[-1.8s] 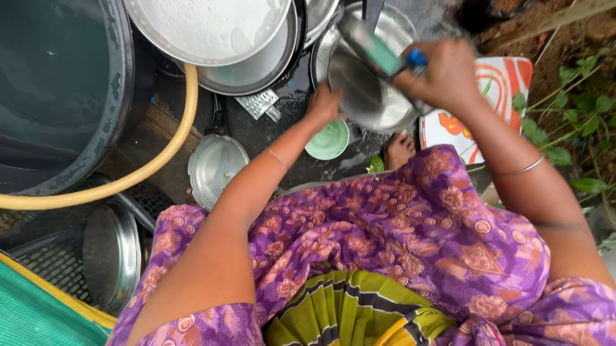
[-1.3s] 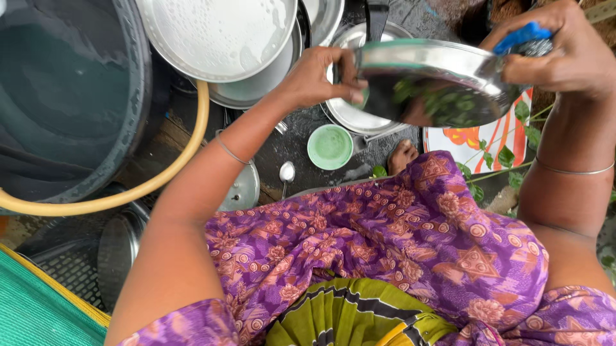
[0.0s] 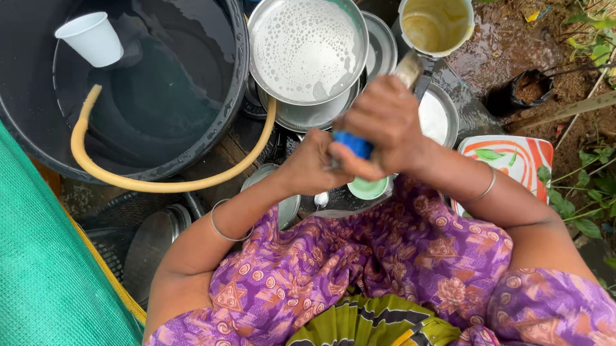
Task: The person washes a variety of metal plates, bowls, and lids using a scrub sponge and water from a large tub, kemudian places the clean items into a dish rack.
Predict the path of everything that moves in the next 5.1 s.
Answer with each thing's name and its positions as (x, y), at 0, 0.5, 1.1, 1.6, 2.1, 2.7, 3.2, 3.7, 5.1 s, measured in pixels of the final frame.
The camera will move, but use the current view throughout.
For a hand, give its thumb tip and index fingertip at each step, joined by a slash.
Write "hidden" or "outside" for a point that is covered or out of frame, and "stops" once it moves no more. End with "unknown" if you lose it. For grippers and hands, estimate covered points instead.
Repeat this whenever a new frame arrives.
round steel plate: (397, 85) (354, 99) (340, 64) (368, 72) (335, 73) (350, 91) (328, 75) (318, 68) (294, 59)
deep round steel plate: (433, 117) (433, 117) (433, 117) (433, 117) (433, 117) (433, 117) (433, 117) (433, 117) (423, 133)
blue scrub sponge with steel wool: (352, 145) (354, 125) (356, 100) (475, 46) (330, 114) (385, 73) (368, 125) (392, 58) (407, 177)
small green soap bowl: (368, 185) (368, 185) (368, 185) (368, 185) (368, 185) (368, 185) (368, 185) (368, 185) (359, 176)
left hand: (355, 174)/(341, 171) (333, 144)/(331, 125) (327, 121)/(330, 99) (260, 71)/(276, 71) (266, 69)/(258, 39) (304, 87)/(300, 59) (269, 66)/(261, 43) (278, 104)/(276, 87) (341, 169)/(346, 162)

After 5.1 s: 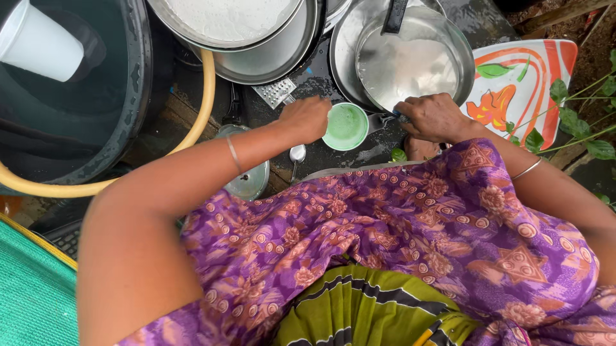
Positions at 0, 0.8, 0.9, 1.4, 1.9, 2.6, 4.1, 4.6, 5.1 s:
deep round steel plate: (414, 62) (437, 87) (440, 91) (447, 97) (448, 99) (498, 90) (504, 96) stops
wide round steel plate: (348, 53) (348, 53) (348, 53) (348, 53) (348, 53) (432, 112) (584, 151) (515, 136) (530, 145)
blue scrub sponge with steel wool: (400, 116) (417, 133) (417, 137) (418, 142) (421, 143) (486, 107) hidden outside (516, 103)
small green soap bowl: (345, 126) (344, 158) stops
left hand: (324, 119)/(329, 109) (342, 123)/(346, 111) (349, 112)/(353, 105) (352, 109)/(350, 107) (351, 110)/(350, 110) (401, 113)/(393, 113) (500, 209)/(501, 206) (506, 196)/(485, 191) (517, 208)/(517, 197)
right hand: (405, 126)/(402, 109) (422, 143)/(409, 129) (422, 145)/(409, 132) (424, 153)/(412, 139) (425, 154)/(415, 139) (481, 122)/(479, 106) unknown

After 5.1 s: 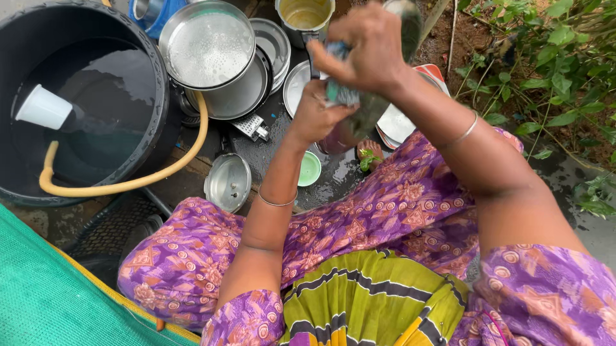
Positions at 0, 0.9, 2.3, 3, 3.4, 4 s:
wide round steel plate: (371, 86) (307, 37) (322, 48) (235, 87) (227, 91) (216, 80)
flat round steel plate: (298, 86) (298, 86) (298, 86) (298, 86) (315, 92) (319, 104)
blue scrub sponge with steel wool: (339, 60) hidden (305, 27) (333, 80) (310, 132) (320, 149)
left hand: (360, 105)/(359, 101) (228, 66)/(239, 55) (257, 53)/(269, 50) (211, 112)/(218, 118) (206, 108)/(210, 117) (226, 102)/(227, 118)

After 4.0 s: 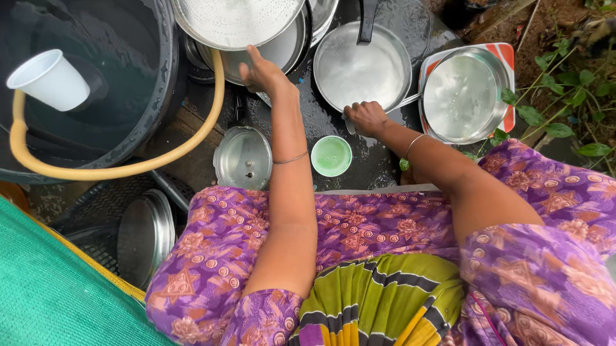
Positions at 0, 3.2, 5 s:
wide round steel plate: (239, 12) outside outside
flat round steel plate: (363, 69) (428, 189) hidden
blue scrub sponge with steel wool: (346, 117) (352, 47) (333, 144)
left hand: (251, 46)/(246, 64) (284, 33)/(267, 9) unknown
right hand: (361, 117)/(354, 108) (365, 54)/(366, 27) (329, 98)/(327, 97)

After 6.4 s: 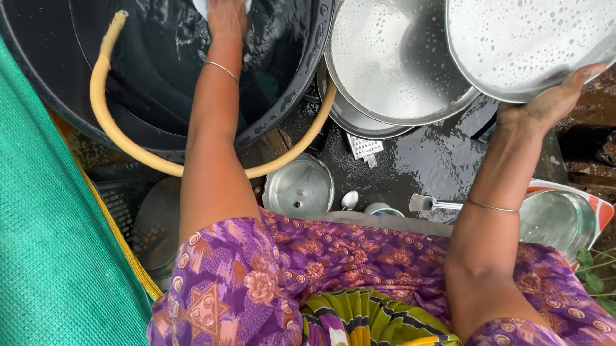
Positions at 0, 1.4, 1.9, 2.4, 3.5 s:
flat round steel plate: (529, 34) (468, 65) (438, 103) (406, 103) (452, 34)
white plastic mug: (219, 6) (349, 184) (380, 239) (281, 122) (225, 91)
left hand: (249, 16)/(245, 2) (339, 176)/(339, 167) (384, 212)/(371, 190) (286, 57)/(243, 74) (241, 44)/(235, 41)
right hand: (597, 73)/(584, 49) (534, 91)/(504, 92) (417, 124)/(407, 111) (387, 138)/(375, 131) (511, 14)/outside

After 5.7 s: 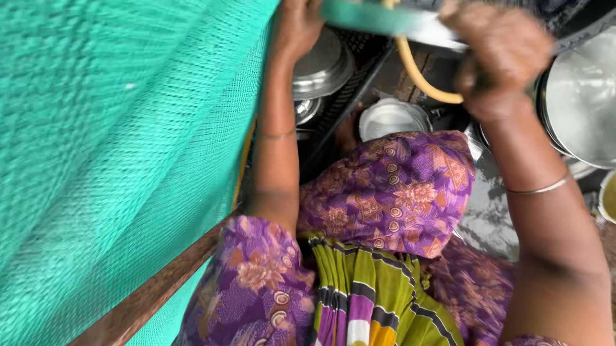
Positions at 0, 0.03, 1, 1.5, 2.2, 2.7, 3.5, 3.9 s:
wide round steel plate: (585, 101) (585, 101) (585, 101) (585, 101) (585, 101) (601, 102) outside outside
flat round steel plate: (395, 21) (379, 31) (304, 73) stops
black plastic dish basket: (337, 86) (337, 86) (337, 86) (328, 95) (326, 100) (385, 70) stops
left hand: (309, 21)/(314, 9) (309, 21)/(314, 9) (241, 70)/(234, 61) (255, 62)/(251, 58) (265, 80)/(258, 49) (364, 74)/(352, 50) outside outside
right hand: (478, 33)/(461, 10) (468, 31)/(449, 10) (336, 105)/(320, 90) (348, 97)/(361, 90) (385, 68)/(396, 61) (568, 107)/(582, 100) outside outside

